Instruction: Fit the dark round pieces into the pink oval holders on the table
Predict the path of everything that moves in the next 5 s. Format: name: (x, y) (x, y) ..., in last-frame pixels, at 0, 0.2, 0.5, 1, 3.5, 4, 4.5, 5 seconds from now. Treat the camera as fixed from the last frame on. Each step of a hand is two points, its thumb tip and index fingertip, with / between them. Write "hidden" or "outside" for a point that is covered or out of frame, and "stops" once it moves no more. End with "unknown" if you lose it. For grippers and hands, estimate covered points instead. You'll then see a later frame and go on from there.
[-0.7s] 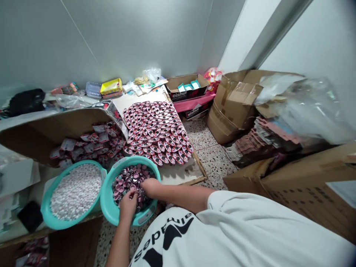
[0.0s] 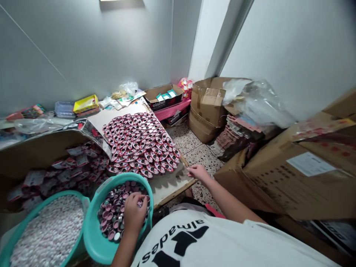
small dark round piece: (140, 202) (163, 172) (168, 160) (168, 158) hidden hidden hidden hidden
small dark round piece: hidden hidden hidden hidden hidden hidden (147, 182) (160, 184)
left hand: (145, 197)/(145, 198) (167, 169)/(167, 170) (171, 159)/(171, 160) (171, 158)/(164, 155) unknown
right hand: (183, 168)/(185, 171) (186, 155)/(186, 159) (177, 152)/(175, 153) (176, 154)/(175, 151) unknown

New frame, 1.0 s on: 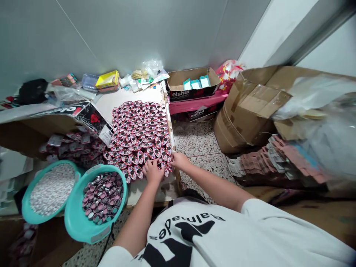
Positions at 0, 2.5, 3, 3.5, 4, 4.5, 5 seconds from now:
small dark round piece: hidden hidden hidden (123, 185) (137, 192) (148, 177) (147, 175)
small dark round piece: hidden hidden hidden hidden (162, 191) (161, 174) (156, 171)

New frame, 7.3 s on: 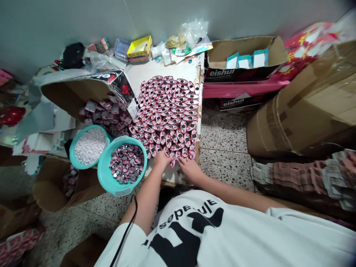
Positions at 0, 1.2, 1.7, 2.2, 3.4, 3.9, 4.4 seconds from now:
left hand: (172, 160)/(168, 159) (178, 157)/(169, 156) (133, 164)/(126, 156) unknown
right hand: (184, 168)/(178, 161) (185, 168)/(178, 161) (185, 164)/(180, 164) (163, 168)/(161, 167) (169, 152)/(168, 151) (169, 152)/(169, 148) (139, 169)/(132, 165)

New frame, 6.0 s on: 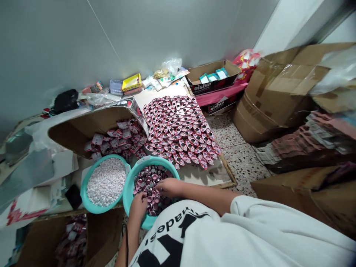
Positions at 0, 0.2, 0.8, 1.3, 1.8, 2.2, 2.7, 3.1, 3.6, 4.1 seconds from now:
small dark round piece: (144, 196) (144, 196) (143, 195) (144, 204) (150, 198) (162, 169) (157, 172) (173, 157) stops
small dark round piece: hidden (171, 169) (197, 166) (174, 153) hidden hidden hidden hidden hidden hidden
left hand: (144, 199)/(147, 197) (143, 198)/(147, 195) (149, 192)/(148, 193) (148, 202)/(148, 197) (152, 196)/(154, 192) (164, 170)/(165, 166) (160, 172)/(159, 169) (173, 159)/(176, 160) (169, 161)/(170, 161) (172, 166)/(171, 162)

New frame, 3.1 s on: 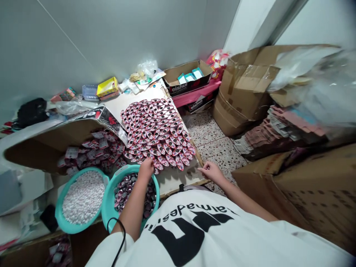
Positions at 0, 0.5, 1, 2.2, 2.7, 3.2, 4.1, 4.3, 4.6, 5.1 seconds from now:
small dark round piece: hidden hidden hidden (139, 179) (140, 203) (135, 206) (141, 157) hidden hidden hidden
left hand: (152, 164)/(155, 164) (148, 167)/(150, 166) (153, 170)/(151, 167) (144, 176)/(143, 177) (143, 204)/(138, 199) (137, 203)/(136, 200) (144, 161)/(141, 161) (145, 161)/(140, 161) (144, 160)/(139, 162) (143, 187)/(137, 184)
right hand: (198, 168)/(205, 170) (203, 167)/(209, 169) (209, 165)/(217, 169) (191, 157)/(189, 156) (179, 152)/(179, 151) (179, 152)/(180, 149) (205, 172)/(207, 175) (210, 176)/(212, 180) (209, 178)/(210, 180) (199, 174)/(202, 177)

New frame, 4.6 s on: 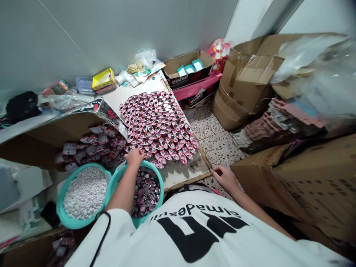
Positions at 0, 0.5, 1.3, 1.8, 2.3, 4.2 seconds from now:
small dark round piece: hidden hidden (146, 171) (165, 166) (167, 166) (191, 167)
left hand: (145, 155)/(141, 157) (146, 182)/(139, 179) (151, 168)/(151, 170) (172, 162)/(171, 165) (173, 163)/(172, 169) (195, 171)/(195, 172)
right hand: (212, 171)/(213, 173) (203, 168)/(205, 170) (173, 166)/(173, 164) (172, 168)/(169, 166) (178, 136)/(175, 137) (194, 162)/(198, 161)

